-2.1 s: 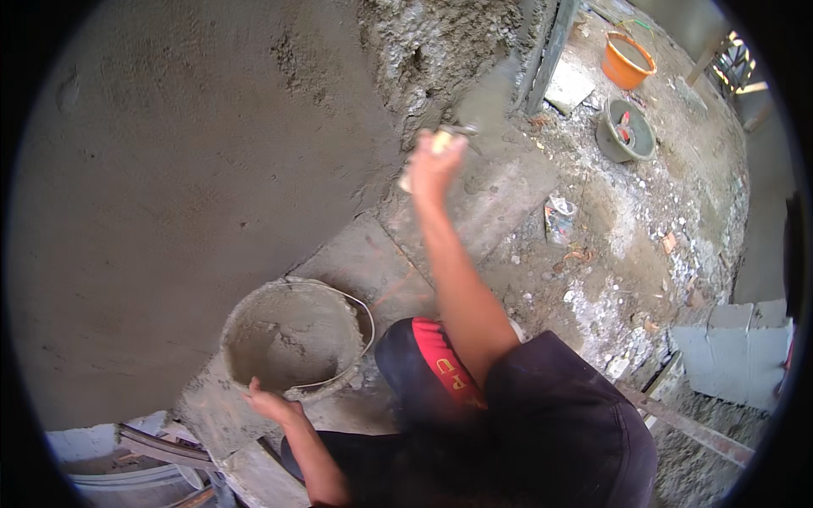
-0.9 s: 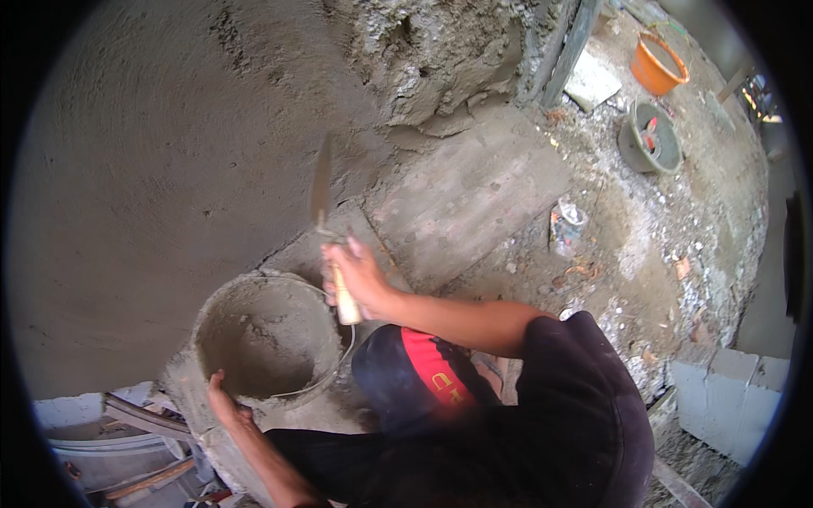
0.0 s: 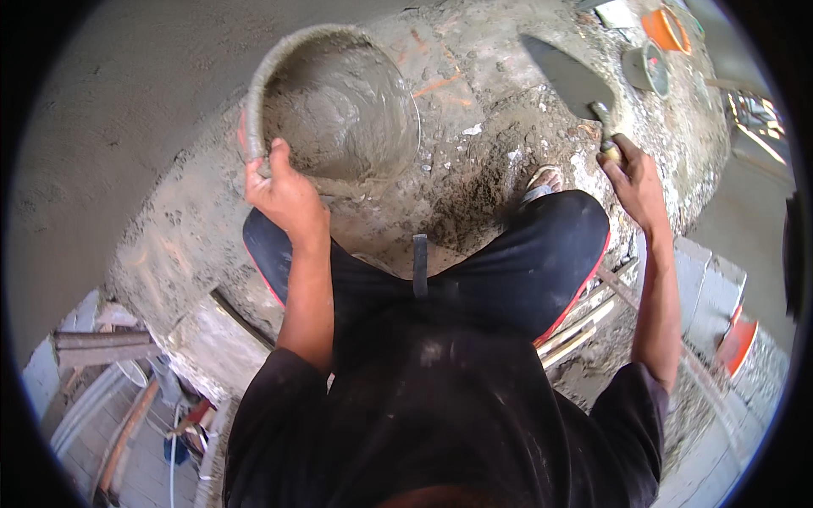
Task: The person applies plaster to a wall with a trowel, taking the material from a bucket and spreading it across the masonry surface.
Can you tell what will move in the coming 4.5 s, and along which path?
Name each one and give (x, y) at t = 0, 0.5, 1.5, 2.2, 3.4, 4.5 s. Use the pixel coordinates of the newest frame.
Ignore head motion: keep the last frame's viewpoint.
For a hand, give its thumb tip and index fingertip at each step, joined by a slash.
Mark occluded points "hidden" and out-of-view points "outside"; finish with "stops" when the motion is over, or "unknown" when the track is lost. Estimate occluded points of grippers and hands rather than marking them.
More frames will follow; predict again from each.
mortar-coated bucket with wire handle: (330, 112) (285, 117) (323, 103) (314, 98) (302, 108) (306, 107)
pointed trowel with wooden handle: (586, 99) (554, 141) (356, 82) (354, 111) (336, 135) (310, 84)
left hand: (277, 142)/(270, 144) (206, 154)/(213, 147) (275, 131)/(271, 134) (280, 135)/(258, 105) (227, 138)/(228, 121) (231, 144)/(230, 122)
right hand: (606, 160)/(610, 150) (546, 179)/(556, 174) (395, 93)/(393, 84) (396, 115)/(397, 109) (375, 117)/(373, 114) (359, 129)/(362, 129)

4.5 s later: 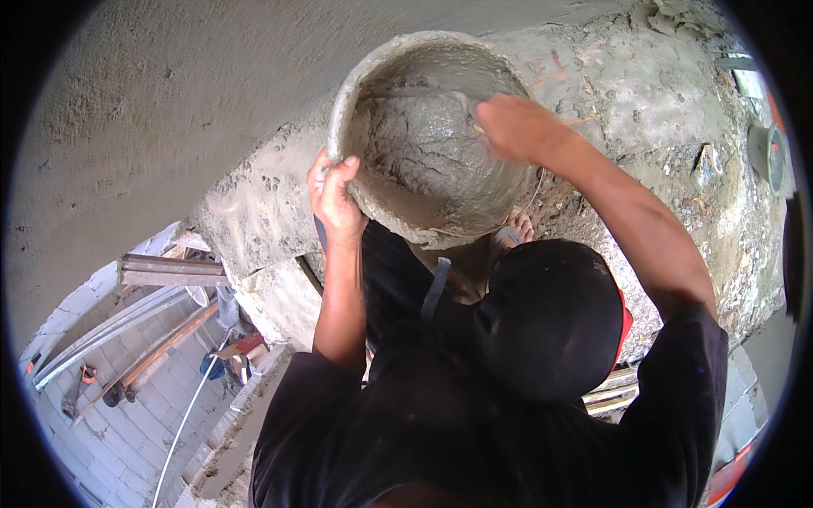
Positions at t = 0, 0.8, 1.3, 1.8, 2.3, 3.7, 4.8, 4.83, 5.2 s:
mortar-coated bucket with wire handle: (432, 137) (444, 140) (432, 142) (422, 131) (450, 129) (429, 115) (420, 119) (421, 117) (431, 117)
pointed trowel with wooden handle: (438, 102) (544, 152) (447, 150) (460, 129) (469, 175) (560, 124) (635, 58) (638, 52) outside
left hand: (348, 162)/(348, 134) (448, 173)/(444, 125) (368, 158)/(371, 157) (348, 166)/(349, 155) (380, 162)/(372, 142) (339, 143)/(345, 141) (324, 150)/(330, 150) (325, 148)/(330, 148) (329, 143)/(334, 139)
right hand: (483, 165)/(486, 163) (547, 159)/(547, 141) (479, 185)/(480, 187) (511, 156)/(510, 140) (504, 181)/(505, 166) (574, 186)/(562, 177) (622, 63)/(611, 65) (623, 55)/(611, 57) outside

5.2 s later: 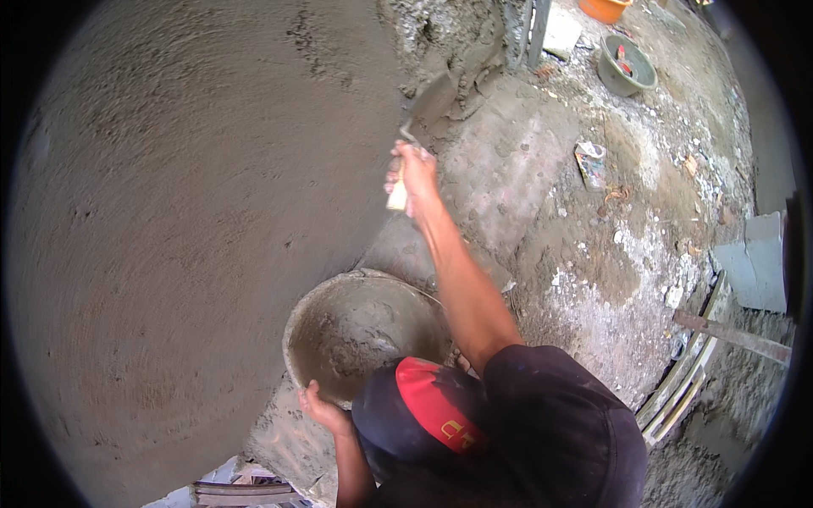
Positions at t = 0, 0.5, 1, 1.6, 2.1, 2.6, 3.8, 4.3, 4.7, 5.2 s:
mortar-coated bucket with wire handle: (363, 335) (368, 335) (366, 337) (366, 339) (362, 342) (362, 341) (361, 340) (378, 331) (364, 349) (369, 356)
pointed trowel with wooden handle: (419, 121) (469, 170) (432, 152) (432, 203) (438, 185) (412, 197) (424, 120) (418, 299) (394, 294) (406, 367)
left hand: (309, 383)/(312, 378) (315, 385)/(319, 383) (315, 392)/(313, 384) (311, 393)/(316, 389) (312, 394)/(318, 392) (308, 388)/(313, 386) (310, 391)/(314, 387) (341, 365)/(322, 348) (337, 374)/(321, 355) (340, 394)/(345, 380)
right hand: (399, 144)/(397, 149) (460, 187)/(458, 194) (426, 169)/(426, 177) (424, 218)/(420, 224) (429, 203)/(428, 211) (412, 213)/(412, 222) (410, 141)/(411, 146) (465, 319)/(463, 303) (431, 309)/(429, 299) (442, 380)/(444, 370)

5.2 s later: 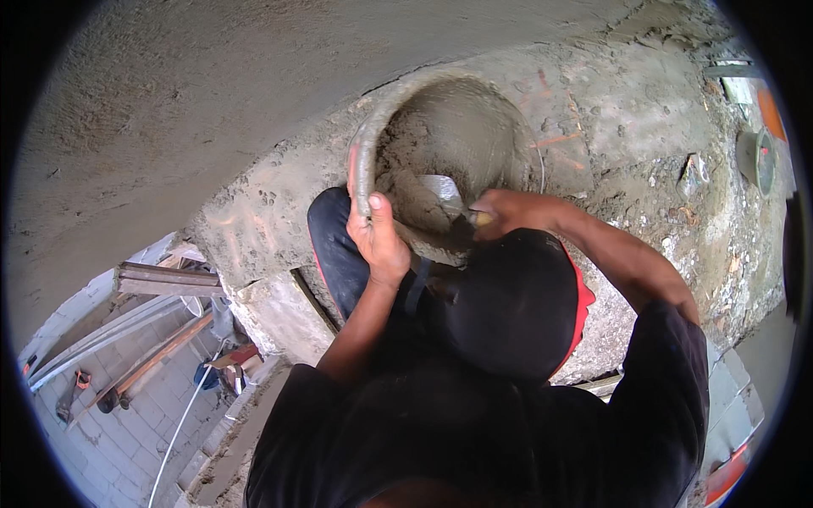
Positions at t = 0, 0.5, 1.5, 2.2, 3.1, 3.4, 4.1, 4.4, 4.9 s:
mortar-coated bucket with wire handle: (438, 163) (425, 140) (433, 135) (417, 138) (437, 163) (449, 168) (458, 181) (438, 155) (420, 140)
pointed trowel with wooden handle: (447, 199) (535, 137) (657, 81) outside (474, 160) (475, 157) (451, 210) (448, 188) (725, 221)
left hand: (371, 193)/(382, 177) (351, 163)/(355, 155) (334, 157)/(340, 147) (319, 167)/(332, 156) (373, 194)/(381, 188) (396, 205)/(381, 160) (410, 206)/(410, 152) (351, 177)/(367, 179) (314, 164)/(329, 158)
right hand: (482, 238)/(485, 228) (559, 207)/(552, 203) (621, 100)/(620, 104) outside (497, 178)/(501, 173) (500, 185)/(505, 181) (482, 247)/(478, 242) (490, 227)/(484, 214) (692, 210)/(690, 209)

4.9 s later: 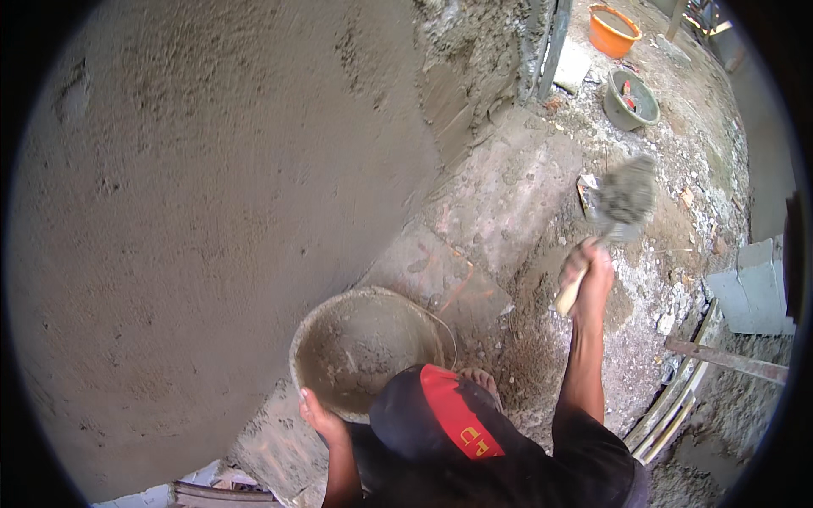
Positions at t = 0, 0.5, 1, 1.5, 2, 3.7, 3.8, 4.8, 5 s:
mortar-coated bucket with wire handle: (366, 349) (364, 348) (365, 350) (365, 352) (370, 347) (372, 346) (375, 346) (373, 364) (376, 364)
pointed trowel with wooden handle: (614, 218) (461, 192) (516, 168) (475, 112) (453, 94) (395, 301) (393, 299) (425, 354) (396, 379)
left hand: (302, 392)/(313, 384) (301, 389)/(315, 381) (299, 391)/(316, 385) (297, 395)/(316, 387) (303, 390)/(322, 384) (362, 383)/(337, 358) (365, 382)/(341, 357) (369, 398)/(345, 373) (350, 402)/(329, 375)
right hand: (581, 246)/(578, 247) (428, 216)/(438, 223) (513, 182)/(505, 191) (480, 122)/(466, 133) (444, 125)/(438, 140) (442, 317)/(440, 303) (429, 309)/(427, 293) (457, 372)/(457, 361) (430, 396)/(432, 385)

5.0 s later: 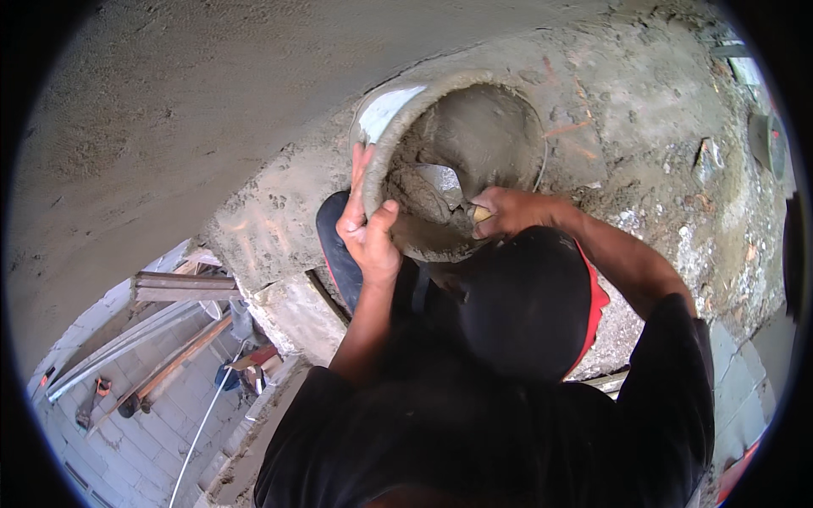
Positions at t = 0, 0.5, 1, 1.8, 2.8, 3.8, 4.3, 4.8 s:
mortar-coated bucket with wire handle: (453, 163) (433, 138) (409, 126) (427, 119) (407, 127) (433, 137) (425, 153) (431, 179)
pointed trowel with wooden handle: (445, 190) (484, 159) (769, 256) (704, 42) outside (565, 122) (462, 145) (400, 129)
left hand: (393, 204)/(375, 155) (354, 177)/(340, 160) (322, 177)/(324, 161) (334, 168)/(335, 149) (318, 177)/(321, 162) (354, 145)/(337, 128) (350, 158)/(350, 138) (374, 136)/(372, 113)
right hand: (480, 231)/(481, 218) (527, 212)/(519, 205) (760, 207)/(758, 211) (703, 55)/(688, 49) (642, 6)/(648, 13) (596, 192)/(598, 181) (498, 154)/(495, 141) (438, 145)/(430, 131)

